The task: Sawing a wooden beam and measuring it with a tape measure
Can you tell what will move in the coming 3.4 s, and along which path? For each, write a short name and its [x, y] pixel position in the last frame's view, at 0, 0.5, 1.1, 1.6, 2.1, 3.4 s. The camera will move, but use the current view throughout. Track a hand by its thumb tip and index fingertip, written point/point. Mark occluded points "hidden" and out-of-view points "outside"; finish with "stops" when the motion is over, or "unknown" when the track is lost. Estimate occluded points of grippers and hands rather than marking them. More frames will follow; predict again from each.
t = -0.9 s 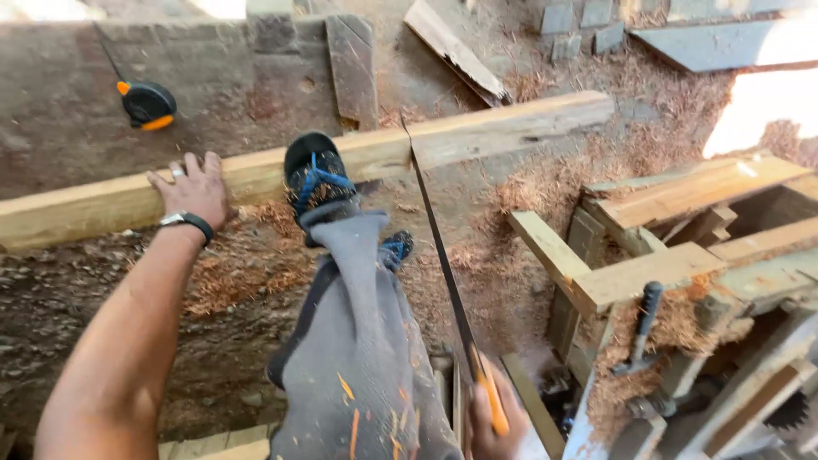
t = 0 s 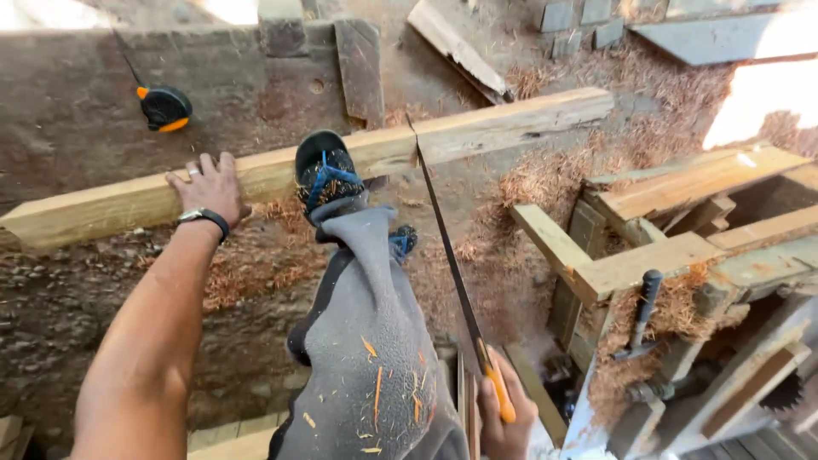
hand saw with orange handle: [458, 284] [412, 114] [404, 95] [427, 162] [402, 87] [414, 72]
left hand: [247, 208]/[225, 159] [239, 204]/[223, 158] [242, 205]/[227, 166] [246, 214]/[223, 165] [239, 209]/[225, 163] [477, 150]/[489, 89]
right hand: [487, 373]/[489, 345] [430, 203]/[436, 187] [425, 196]/[436, 182] [438, 237]/[446, 216] [424, 167]/[429, 162] [404, 193]/[419, 171]

